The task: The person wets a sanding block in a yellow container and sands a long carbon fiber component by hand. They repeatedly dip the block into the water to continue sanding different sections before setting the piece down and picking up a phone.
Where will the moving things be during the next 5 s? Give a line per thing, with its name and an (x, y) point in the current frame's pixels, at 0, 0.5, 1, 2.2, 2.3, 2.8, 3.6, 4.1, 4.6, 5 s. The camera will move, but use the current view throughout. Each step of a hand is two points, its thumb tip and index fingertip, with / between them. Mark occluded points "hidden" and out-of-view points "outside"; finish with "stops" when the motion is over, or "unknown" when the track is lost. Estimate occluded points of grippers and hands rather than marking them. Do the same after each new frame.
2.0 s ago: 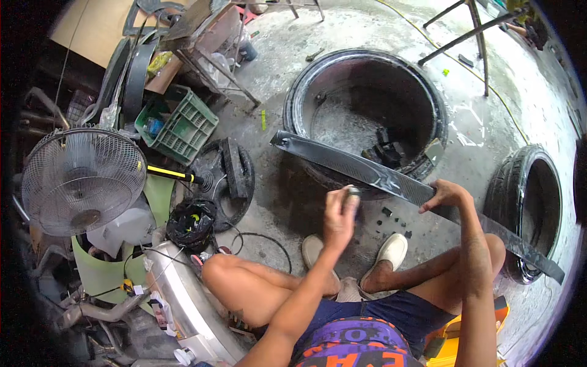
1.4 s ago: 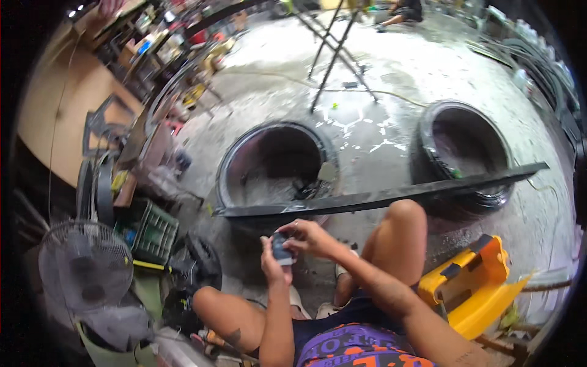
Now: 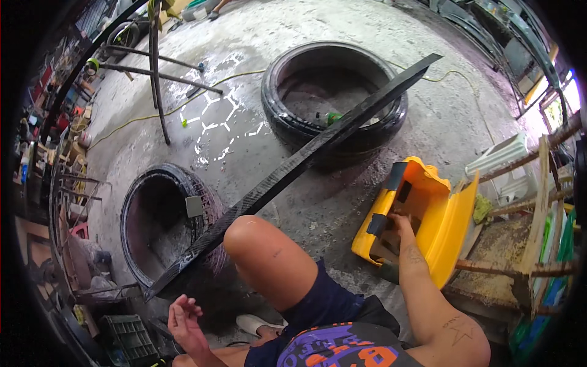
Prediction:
long carbon fiber strip: (289, 171) (289, 171) (289, 171) (289, 171) (289, 171) (289, 171) (241, 207) (243, 219) (235, 226) (241, 227)
black sandpaper sheet: hidden hidden hidden (186, 255) (180, 255) (191, 258) (170, 263) (177, 268) (186, 266) (176, 275)
left hand: (173, 306)/(182, 298) (186, 291)/(195, 286) (201, 300)/(209, 298) (180, 260)/(179, 258) (176, 262)/(174, 260) (191, 259)/(197, 253) (182, 271)/(169, 258) (189, 268)/(179, 264) (195, 268)/(187, 263) (171, 286)/(159, 280)
right hand: (390, 212)/(393, 212) (408, 213)/(403, 212) (418, 207)/(415, 209) (193, 257)/(188, 244) (183, 254)/(182, 244) (188, 246)/(184, 238) (228, 232)/(219, 210) (234, 239)/(219, 222) (239, 234)/(223, 217) (239, 236)/(223, 220)

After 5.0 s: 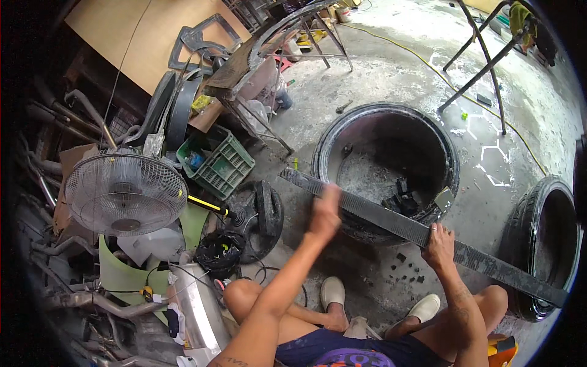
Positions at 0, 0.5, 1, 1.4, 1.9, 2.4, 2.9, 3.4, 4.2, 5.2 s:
long carbon fiber strip: (420, 235) (424, 236) (426, 242) (426, 241) (425, 246) (423, 240) (417, 237) (427, 240) (426, 238) (416, 233)
black sandpaper sheet: (352, 204) (328, 193) (306, 183) hidden hidden hidden (363, 201) (306, 184) hidden hidden
left hand: (339, 206)/(335, 189) (322, 193)/(316, 184) (315, 190)/(306, 181) (318, 183)/(312, 178) (349, 197)/(346, 191) (348, 194)/(344, 187) (369, 211)/(365, 200) (315, 184)/(317, 196) (384, 216)/(381, 201) (354, 204)/(353, 193)
right hand: (426, 248)/(433, 225) (434, 251)/(440, 230) (437, 249)/(440, 232) (435, 251)/(441, 232) (433, 249)/(436, 232) (429, 241)/(432, 228) (429, 240)/(431, 227) (424, 259)/(439, 228) (405, 245)/(424, 229) (410, 249)/(427, 229)

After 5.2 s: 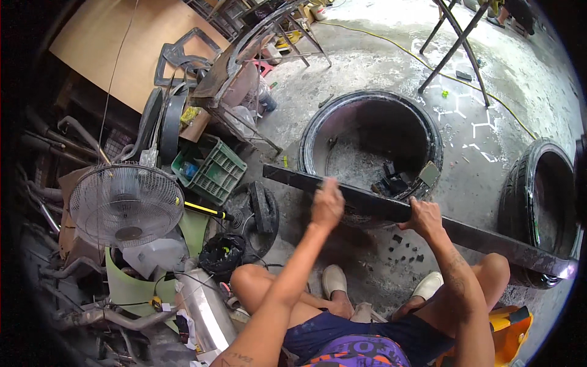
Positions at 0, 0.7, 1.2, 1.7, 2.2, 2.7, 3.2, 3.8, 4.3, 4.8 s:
long carbon fiber strip: (411, 216) (406, 211) (407, 212) (420, 210) (423, 214) (416, 212) (414, 213) (414, 213) (410, 212) (415, 212)
left hand: (337, 191)/(335, 182) (318, 183)/(311, 173) (315, 182)/(308, 171) (357, 207)/(356, 191) (351, 203)/(352, 190) (311, 187)/(309, 187) (335, 200)/(332, 188) (341, 201)/(338, 188) (323, 196)/(318, 188) (329, 200)/(327, 191)
right hand: (400, 228)/(414, 207) (398, 226)/(413, 205) (404, 228)/(419, 208) (401, 221)/(420, 205) (405, 224)/(417, 204) (404, 223)/(414, 203) (407, 223)/(414, 198) (416, 225)/(422, 200) (413, 225)/(419, 199) (418, 223)/(425, 199)

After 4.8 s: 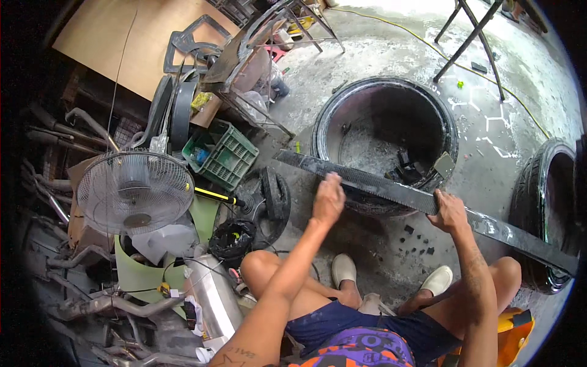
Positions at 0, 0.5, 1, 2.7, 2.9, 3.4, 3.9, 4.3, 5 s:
long carbon fiber strip: (427, 203) (424, 203) (423, 203) (447, 208) (450, 209) (456, 214) (463, 217) stops
left hand: (340, 187)/(338, 177) (357, 194)/(353, 182) (331, 171)/(326, 163) (344, 181)/(337, 171) (418, 215)/(420, 200) (439, 226)/(447, 209) (463, 240)/(474, 226) (455, 240)/(469, 225) (470, 244)/(484, 229)
right hand: (429, 214)/(437, 189) (426, 212)/(433, 192) (420, 216)/(429, 190) (441, 220)/(454, 190) (456, 225)/(468, 209) (454, 236)/(467, 205) (510, 249)/(515, 225) (513, 241)/(512, 224) (512, 242)/(514, 224)

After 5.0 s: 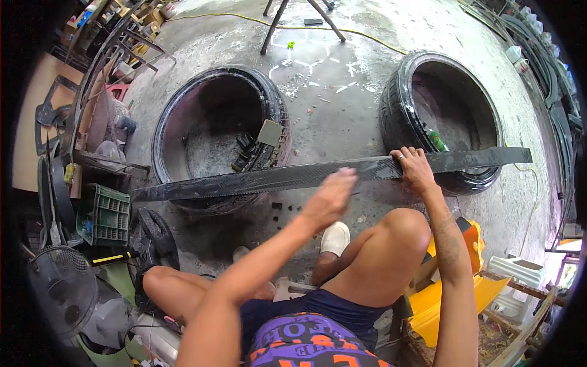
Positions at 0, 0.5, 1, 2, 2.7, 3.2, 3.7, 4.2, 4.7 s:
long carbon fiber strip: (332, 172) (340, 174) (330, 176) (312, 176) (305, 173) (324, 172) (340, 172) (339, 172) (322, 173)
left hand: (342, 196)/(350, 175) (346, 199)/(360, 179) (337, 202)/(348, 178) (261, 202)/(262, 182) (281, 196)/(274, 175) (327, 189)/(333, 169) (340, 189)/(349, 167) (352, 188)/(358, 166) (341, 187)/(340, 166)

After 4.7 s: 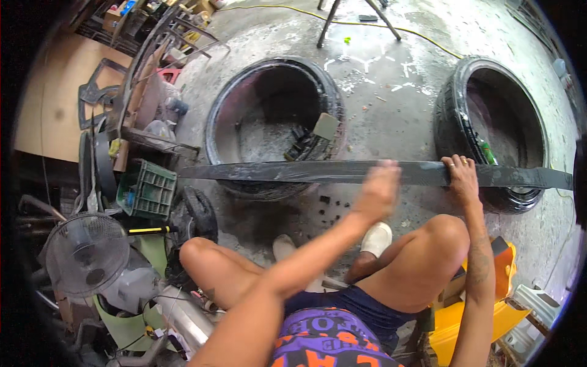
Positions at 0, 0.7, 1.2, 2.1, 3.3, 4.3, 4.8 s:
long carbon fiber strip: (374, 172) (367, 172) (381, 172) (385, 174) (358, 160) (358, 153) (358, 153)
black sandpaper sheet: hidden hidden hidden hidden (211, 172) (254, 149) hidden
left hand: (391, 188)/(393, 166) (299, 173)/(296, 159) (317, 177)/(315, 161) (349, 174)/(355, 159) (215, 167)/(217, 160) (256, 146)/(248, 138) (289, 152)/(283, 137)
right hand: (452, 174)/(445, 161) (456, 176)/(450, 162) (454, 179)/(449, 161) (455, 180)/(448, 163) (440, 175)/(443, 154) (411, 175)/(428, 147) (408, 180)/(424, 153)

